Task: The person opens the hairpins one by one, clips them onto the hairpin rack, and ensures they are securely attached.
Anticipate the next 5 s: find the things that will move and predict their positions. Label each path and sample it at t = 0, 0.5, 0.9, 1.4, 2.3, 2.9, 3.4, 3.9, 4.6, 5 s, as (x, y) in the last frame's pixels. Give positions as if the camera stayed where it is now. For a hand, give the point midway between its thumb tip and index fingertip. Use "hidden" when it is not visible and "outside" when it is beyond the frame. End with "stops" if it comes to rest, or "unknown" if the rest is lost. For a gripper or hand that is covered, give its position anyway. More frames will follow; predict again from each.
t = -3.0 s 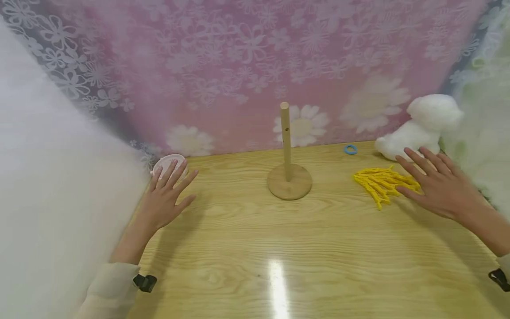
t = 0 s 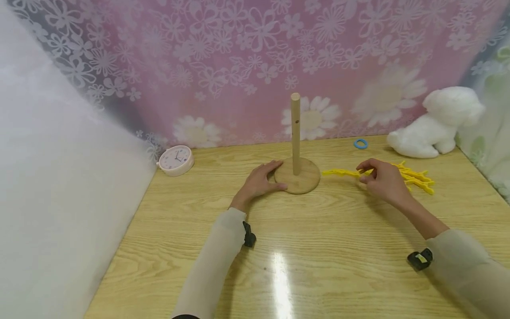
yellow hair clip: (346, 173) (325, 165) (315, 165) (301, 170) stops
right hand: (362, 175) (344, 167) (333, 165) (318, 168) (316, 166) (316, 166) (327, 161) (360, 162) (395, 178) (393, 184)

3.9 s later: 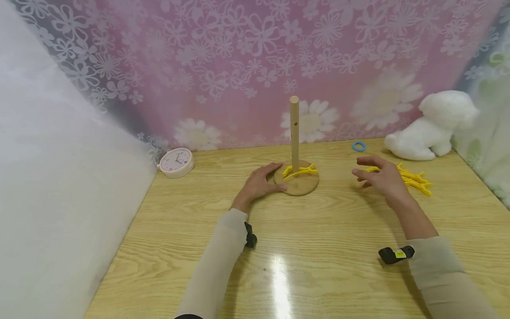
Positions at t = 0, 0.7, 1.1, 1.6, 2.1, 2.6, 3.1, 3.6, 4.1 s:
yellow hair clip: (382, 182) (382, 182) (379, 181) (356, 181) (354, 182) (358, 174) (350, 164) (332, 158) (318, 156)
right hand: (358, 164) (392, 179) (390, 186) (366, 183) (370, 190) (371, 177) (365, 168) (349, 161) (337, 156)

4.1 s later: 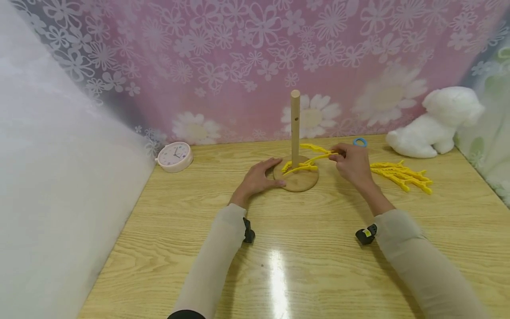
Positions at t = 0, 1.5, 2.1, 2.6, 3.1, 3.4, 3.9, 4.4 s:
yellow hair clip: (319, 152) (300, 162) stops
yellow hair clip: (390, 176) (390, 176) (390, 176) (390, 176) (390, 176) (390, 176) (384, 178) (372, 181)
right hand: (338, 153) (313, 160) (316, 158) (341, 162) (384, 173) (403, 177) (400, 183) (388, 183)

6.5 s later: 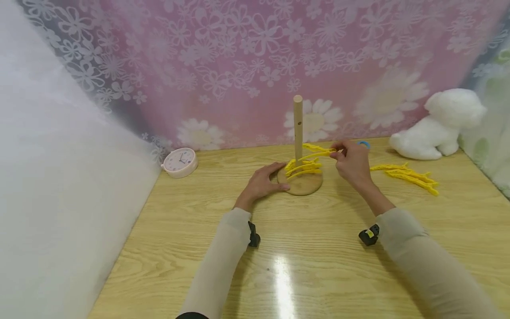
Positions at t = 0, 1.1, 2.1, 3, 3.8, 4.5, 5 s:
yellow hair clip: (320, 152) (302, 160) stops
yellow hair clip: (414, 181) (414, 181) (414, 181) (414, 181) (415, 185) (403, 172) (378, 160)
right hand: (339, 151) (321, 157) (334, 159) (424, 177) (440, 189) (420, 173) (399, 161)

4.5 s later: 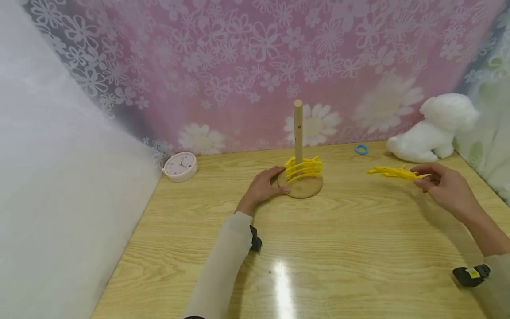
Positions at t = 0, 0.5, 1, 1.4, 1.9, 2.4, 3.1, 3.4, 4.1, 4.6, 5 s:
yellow hair clip: (401, 174) (376, 162) (344, 151) (320, 151) (308, 154) (303, 155) stops
right hand: (417, 175) (396, 164) (364, 154) (342, 152) (327, 154) (322, 155) (321, 154) (321, 154) (374, 161) (420, 169) (430, 175)

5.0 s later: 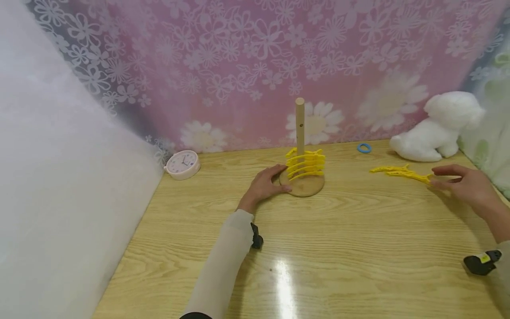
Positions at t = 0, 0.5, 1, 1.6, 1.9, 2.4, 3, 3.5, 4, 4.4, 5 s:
yellow hair clip: (410, 175) (409, 176) (404, 179) (381, 155) (359, 148) (335, 143) (311, 145) (304, 146) (304, 149) stops
right hand: (435, 175) (429, 179) (426, 176) (402, 155) (382, 149) (356, 142) (334, 143) (324, 144) (325, 143) (326, 145) (336, 146)

